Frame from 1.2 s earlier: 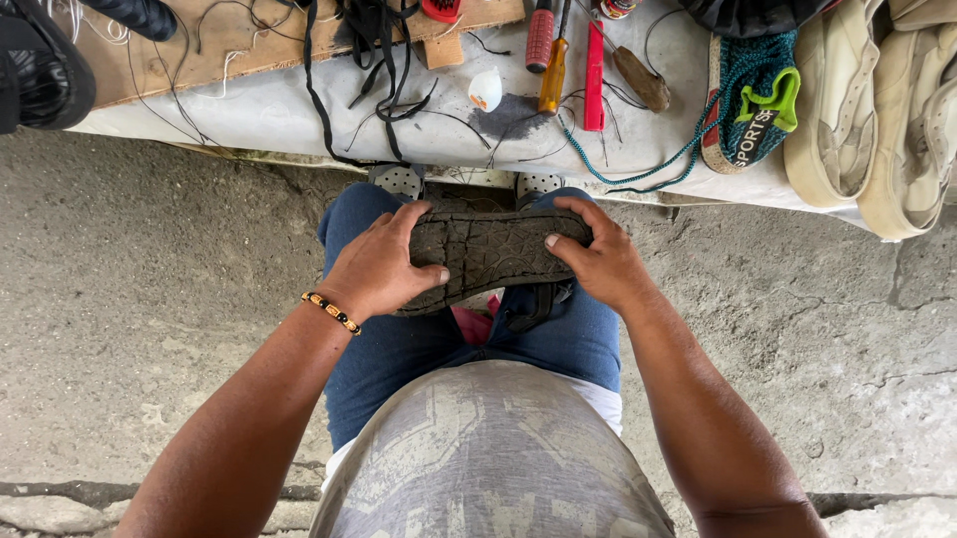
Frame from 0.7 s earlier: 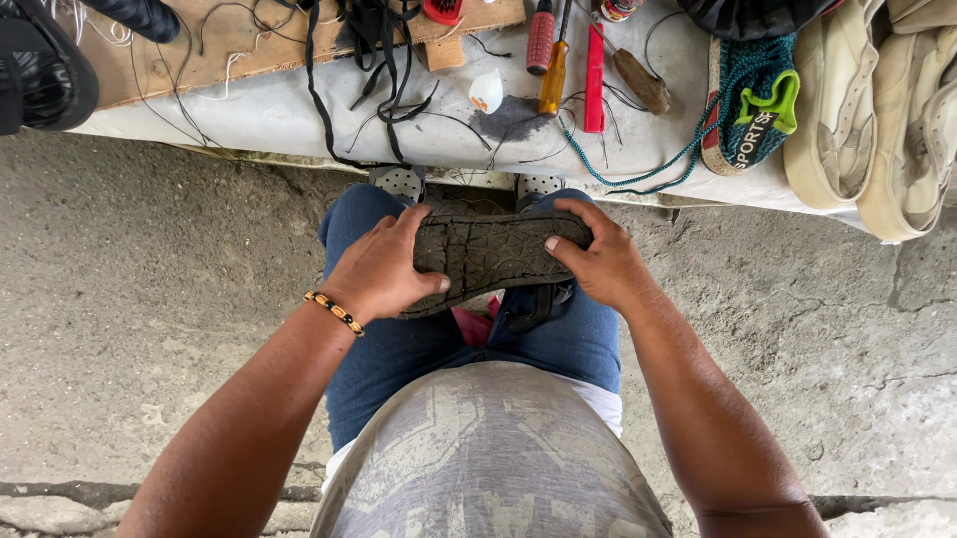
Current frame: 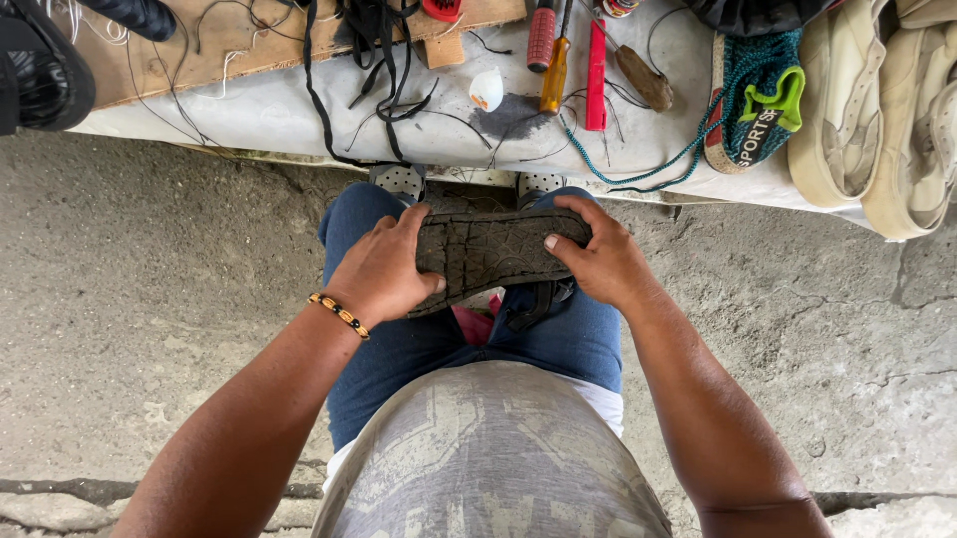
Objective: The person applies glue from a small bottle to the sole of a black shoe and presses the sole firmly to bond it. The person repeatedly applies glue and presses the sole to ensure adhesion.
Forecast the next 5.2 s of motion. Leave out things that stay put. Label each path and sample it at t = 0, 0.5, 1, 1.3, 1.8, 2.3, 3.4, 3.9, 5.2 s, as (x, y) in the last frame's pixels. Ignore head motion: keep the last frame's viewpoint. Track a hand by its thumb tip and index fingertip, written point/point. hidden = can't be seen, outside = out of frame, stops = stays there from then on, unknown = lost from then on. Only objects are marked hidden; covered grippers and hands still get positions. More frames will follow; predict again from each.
black sandal with worn sole: (487, 254) (487, 255) (483, 254) (480, 261) (492, 283) (482, 280) (484, 281) (480, 279) (478, 289)
left hand: (440, 277)/(424, 207) (444, 279)/(427, 207) (441, 277)/(424, 205) (434, 266)/(420, 209) (435, 294)/(426, 232) (411, 261)/(407, 219) (407, 268)/(404, 218) (405, 279)/(399, 215) (455, 360)/(472, 346)
right hand: (549, 236)/(557, 197) (547, 236)/(555, 198) (546, 233)/(556, 198) (557, 231)/(556, 203) (574, 269)/(575, 214) (593, 260)/(583, 210) (574, 268)/(577, 203) (574, 268)/(578, 209) (599, 258)/(585, 218)

